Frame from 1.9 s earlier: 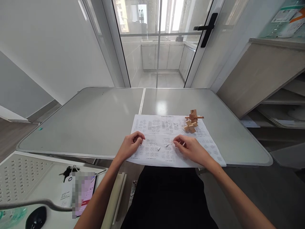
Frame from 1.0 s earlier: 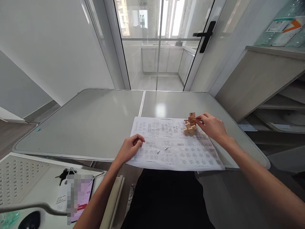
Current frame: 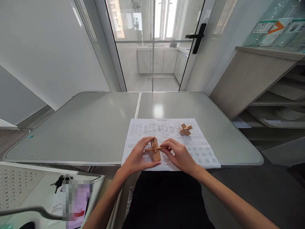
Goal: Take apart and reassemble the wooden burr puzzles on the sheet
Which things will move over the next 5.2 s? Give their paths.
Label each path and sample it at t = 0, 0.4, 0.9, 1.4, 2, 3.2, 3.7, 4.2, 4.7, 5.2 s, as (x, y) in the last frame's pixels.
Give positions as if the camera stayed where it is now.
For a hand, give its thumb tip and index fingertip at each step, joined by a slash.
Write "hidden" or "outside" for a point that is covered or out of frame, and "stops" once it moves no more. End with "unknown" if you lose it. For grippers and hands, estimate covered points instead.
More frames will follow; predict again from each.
dark wooden burr puzzle of flat slotted pieces: (155, 149) (156, 148) (156, 148) (156, 149) (157, 148) (159, 130) (164, 130) (155, 133) (154, 136) (156, 140)
left hand: (160, 163)/(157, 138) (160, 161)/(157, 138) (161, 161)/(157, 138) (160, 161)/(158, 139) (162, 160)/(158, 140) (162, 139)/(154, 114) (163, 137)/(160, 118) (158, 139)/(150, 120) (156, 142)/(151, 126) (160, 146)/(155, 131)
right hand: (163, 149)/(161, 150) (163, 148)/(161, 147) (163, 148)/(162, 149) (163, 148)/(162, 149) (164, 147)/(162, 147) (173, 126)/(169, 115) (164, 132)/(166, 122) (171, 133)/(177, 125) (158, 144)/(160, 132) (165, 136)/(162, 134)

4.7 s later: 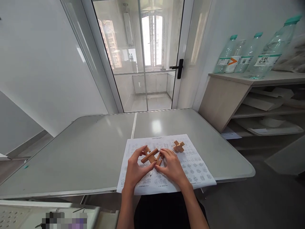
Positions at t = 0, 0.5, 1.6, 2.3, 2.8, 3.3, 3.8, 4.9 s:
dark wooden burr puzzle of flat slotted pieces: (151, 156) (153, 160) (155, 162) (155, 162) (157, 162) (157, 162) (158, 163) (160, 160)
left hand: (153, 162)/(147, 146) (158, 166)/(152, 151) (157, 168)/(154, 155) (156, 167)/(153, 154) (156, 167)/(156, 156) (152, 164)/(158, 160) (152, 165)/(159, 160) (150, 157)/(151, 156)
right hand: (156, 164)/(158, 151) (161, 155)/(158, 154) (160, 159)/(157, 160) (160, 161)/(157, 162) (163, 155)/(161, 159) (160, 160)/(158, 163) (159, 161)/(159, 163) (165, 157)/(169, 164)

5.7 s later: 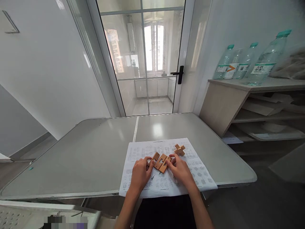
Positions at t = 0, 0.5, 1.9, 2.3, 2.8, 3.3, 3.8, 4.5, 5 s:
dark wooden burr puzzle of flat slotted pieces: (161, 163) (160, 162) (141, 148) (139, 149) (136, 152) stops
small light wooden burr puzzle of notched blocks: (180, 150) (180, 150) (180, 150) (180, 150) (179, 150) (174, 153) (170, 158) (158, 162) (152, 166)
left hand: (154, 161)/(153, 161) (151, 161)/(152, 158) (144, 155)/(146, 147) (140, 156)/(143, 146) (149, 171)/(151, 162) (150, 172)/(152, 167) (149, 171)/(151, 167) (152, 168)/(151, 159) (156, 172)/(153, 158)
right hand: (167, 160)/(168, 158) (165, 161)/(164, 157) (163, 163)/(159, 159) (164, 161)/(161, 161) (175, 155)/(181, 146) (171, 157)/(172, 151) (168, 158)/(170, 159) (162, 164)/(163, 164) (157, 170)/(155, 165)

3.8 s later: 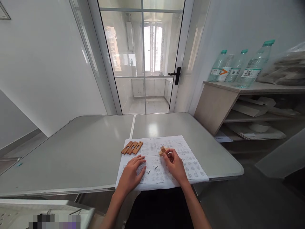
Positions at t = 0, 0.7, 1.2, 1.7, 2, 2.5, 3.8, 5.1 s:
small light wooden burr puzzle of notched blocks: (165, 153) (154, 156) (148, 160) (149, 164) (149, 164) (149, 164) (151, 167) (151, 164)
left hand: (145, 167)/(147, 163) (148, 163)/(147, 155) (152, 166)/(149, 153) (154, 169)/(150, 154) (155, 169)/(151, 156) (156, 170)/(150, 156) (150, 165)/(151, 159) (156, 174)/(151, 157)
right hand: (164, 153)/(165, 155) (158, 159)/(159, 159) (153, 164)/(151, 160) (154, 167)/(153, 164) (155, 167)/(155, 165) (155, 166)/(153, 163) (153, 176)/(152, 160) (156, 162)/(154, 160)

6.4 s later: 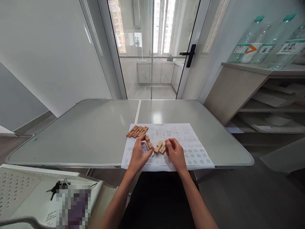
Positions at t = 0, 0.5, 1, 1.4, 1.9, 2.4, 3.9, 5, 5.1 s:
small light wooden burr puzzle of notched blocks: (157, 146) (156, 147) (155, 147) (153, 145) (147, 142) (138, 142) stops
left hand: (153, 147)/(147, 135) (153, 151)/(154, 137) (157, 153)/(157, 139) (155, 150)/(156, 140) (146, 147)/(149, 139) (128, 143)/(129, 139) (128, 142)/(129, 140) (126, 142)/(127, 142) (125, 142)/(126, 142)
right hand: (167, 139)/(166, 144) (163, 140)/(162, 144) (161, 145)/(159, 141) (161, 145)/(158, 140) (161, 145)/(158, 142) (161, 146)/(158, 144) (162, 145)/(159, 145) (162, 142)/(159, 145) (162, 142)/(159, 146)

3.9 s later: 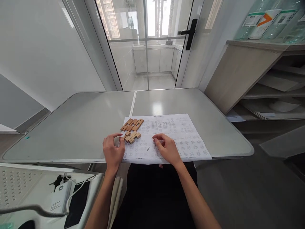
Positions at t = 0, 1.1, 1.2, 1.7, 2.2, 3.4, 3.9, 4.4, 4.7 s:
left hand: (120, 138)/(122, 136) (118, 138)/(119, 137) (117, 138)/(119, 137) (116, 138)/(118, 137) (117, 138)/(118, 137) (117, 138)/(119, 137) (122, 136)/(120, 134) (136, 128)/(127, 120) (135, 128)/(127, 119)
right hand: (156, 139)/(152, 139) (156, 136)/(152, 140) (156, 136)/(152, 140) (155, 137)/(152, 140) (155, 137)/(151, 140) (167, 120)/(165, 120) stops

